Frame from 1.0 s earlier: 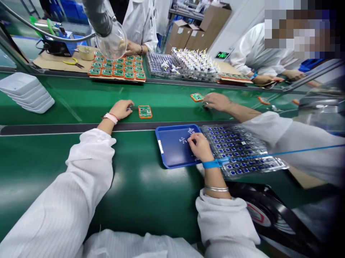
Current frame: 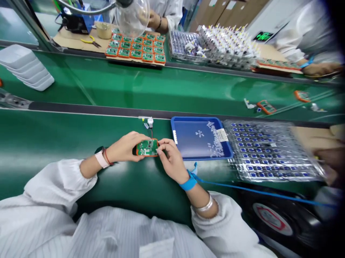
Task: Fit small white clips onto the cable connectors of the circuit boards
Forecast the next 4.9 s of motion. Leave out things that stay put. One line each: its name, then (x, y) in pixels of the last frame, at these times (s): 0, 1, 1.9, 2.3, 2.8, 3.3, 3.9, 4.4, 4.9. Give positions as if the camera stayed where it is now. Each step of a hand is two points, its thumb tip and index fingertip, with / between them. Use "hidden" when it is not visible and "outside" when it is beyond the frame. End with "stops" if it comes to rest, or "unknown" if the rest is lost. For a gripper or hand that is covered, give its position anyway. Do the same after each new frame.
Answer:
orange-cased circuit board with cables: (148, 148) (144, 155) (145, 154) (144, 154) (145, 155) (147, 154) (144, 72) (125, 91) (83, 85)
left hand: (144, 156)/(152, 140) (150, 149)/(151, 150) (152, 148)/(153, 148) (153, 151)/(153, 153) (151, 149)/(152, 152) (152, 162)/(152, 148) (140, 90)/(128, 72) (126, 97)/(120, 85) (127, 98)/(126, 89)
right hand: (160, 149)/(158, 152) (160, 148)/(158, 152) (195, 136)/(194, 139) (156, 150)/(156, 153) (156, 150)/(155, 154) (171, 144)/(169, 147) (215, 143)/(216, 146) (212, 144)/(209, 147) (209, 137)/(207, 140)

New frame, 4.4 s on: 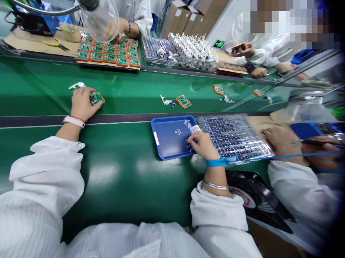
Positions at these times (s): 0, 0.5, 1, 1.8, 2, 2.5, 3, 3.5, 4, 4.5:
orange-cased circuit board with cables: (95, 99) (37, 97) stops
orange-cased circuit board with cables: (184, 102) (184, 102) (184, 102) (184, 102) (184, 102) (134, 100) (118, 97) (121, 160) (121, 163) (122, 163)
left hand: (103, 103)/(95, 91) (104, 103)/(102, 94) (105, 104)/(103, 97) (117, 104)/(116, 100) (144, 108)/(141, 100) (122, 97)/(124, 93) (126, 106)/(117, 94) (128, 163)/(133, 144) (133, 153)/(134, 155) (131, 152)/(132, 155)
right hand: (190, 140)/(188, 143) (187, 134)/(186, 137) (186, 136)/(184, 135) (186, 136)/(185, 138) (185, 134)/(184, 136) (184, 134)/(184, 136) (185, 133)/(184, 135) (139, 151)/(139, 155) (136, 153)/(135, 155) (137, 153)/(136, 157)

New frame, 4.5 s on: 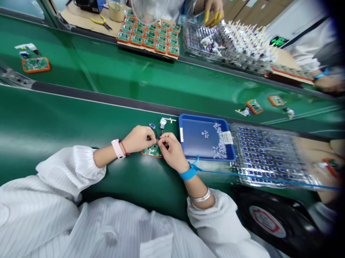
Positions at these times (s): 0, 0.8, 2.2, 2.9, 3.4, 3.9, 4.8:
orange-cased circuit board with cables: (152, 149) (157, 146) (156, 148) (168, 138) (141, 82) (80, 72) (80, 72)
orange-cased circuit board with cables: (254, 107) (254, 107) (254, 107) (254, 107) (254, 107) (254, 107) (189, 82)
left hand: (154, 141)/(154, 145) (155, 142)/(157, 141) (155, 142)/(156, 146) (155, 145)/(160, 125) (137, 93)/(135, 75) (193, 101)/(190, 96) (172, 96)/(165, 84)
right hand: (159, 144)/(158, 147) (210, 138)/(209, 140) (160, 144)/(159, 147) (210, 135)/(210, 139) (207, 136)/(205, 138) stops

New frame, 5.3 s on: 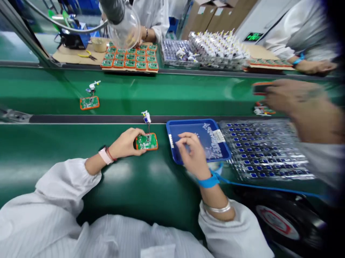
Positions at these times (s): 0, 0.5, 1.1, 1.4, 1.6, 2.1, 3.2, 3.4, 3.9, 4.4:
orange-cased circuit board with cables: (147, 142) (137, 156) (136, 157) (142, 158) (143, 161) (138, 161) (146, 160) (150, 144) (119, 103) (79, 108)
orange-cased circuit board with cables: hidden hidden hidden hidden hidden hidden hidden hidden (152, 26) (145, 125)
left hand: (145, 150)/(146, 136) (149, 150)/(150, 152) (148, 153)/(147, 150) (147, 170)/(152, 152) (145, 172)/(152, 153) (150, 153)/(151, 155) (146, 174)/(152, 154) (148, 150)/(148, 130) (121, 109)/(116, 95) (145, 133)/(146, 111)
right hand: (179, 144)/(177, 147) (152, 151)/(151, 153) (161, 146)/(158, 150) (204, 135)/(203, 138) (202, 137)/(201, 139) (160, 151)/(159, 155) (192, 136)/(190, 138) (201, 135)/(201, 138) (199, 136)/(198, 139) (199, 137)/(198, 140)

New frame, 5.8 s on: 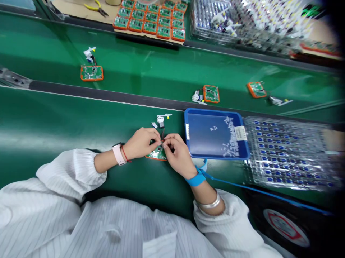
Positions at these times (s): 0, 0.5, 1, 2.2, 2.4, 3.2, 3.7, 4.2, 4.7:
orange-cased circuit board with cables: (157, 151) (161, 150) (161, 151) (160, 155) (161, 154) (102, 70) (91, 68) stops
orange-cased circuit board with cables: (211, 94) (211, 94) (211, 94) (211, 94) (211, 94) (211, 94) (150, 80) (155, 148) (155, 150)
left hand: (160, 143)/(160, 147) (159, 165)/(162, 142) (159, 163)/(164, 142) (160, 144)/(160, 144) (157, 162)/(163, 142) (134, 80)/(126, 75) (149, 93)/(142, 77) (151, 156)/(157, 141) (158, 142)/(158, 145)
right hand: (165, 145)/(164, 148) (220, 128)/(219, 131) (221, 129)/(220, 132) (167, 144)/(165, 147) (209, 131)/(207, 134) (217, 129)/(216, 131) (217, 128)/(217, 131) (163, 147)/(161, 150) (162, 143)/(161, 146)

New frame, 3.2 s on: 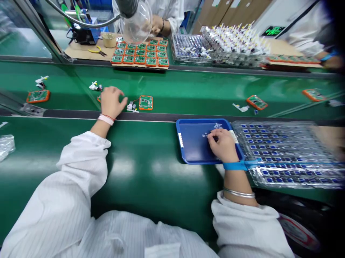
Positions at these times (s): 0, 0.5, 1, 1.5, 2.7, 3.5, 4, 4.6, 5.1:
orange-cased circuit board with cables: (103, 99) (96, 99) stops
orange-cased circuit board with cables: (146, 102) (141, 102) (152, 158) (152, 160) (153, 156) (153, 159) (157, 152) (116, 93) (108, 90)
left hand: (130, 101)/(124, 98) (144, 110)/(137, 98) (150, 167)/(155, 152) (155, 153)/(155, 155) (155, 150)/(156, 149) (155, 152)/(156, 155) (157, 160)/(157, 137) (140, 98)/(134, 87) (165, 104)/(165, 104)
right hand: (209, 136)/(209, 139) (209, 135)/(209, 138) (160, 157)/(158, 160) (159, 154)/(158, 157) (203, 136)/(203, 139) (160, 154)/(159, 158) (210, 132)/(210, 135) stops

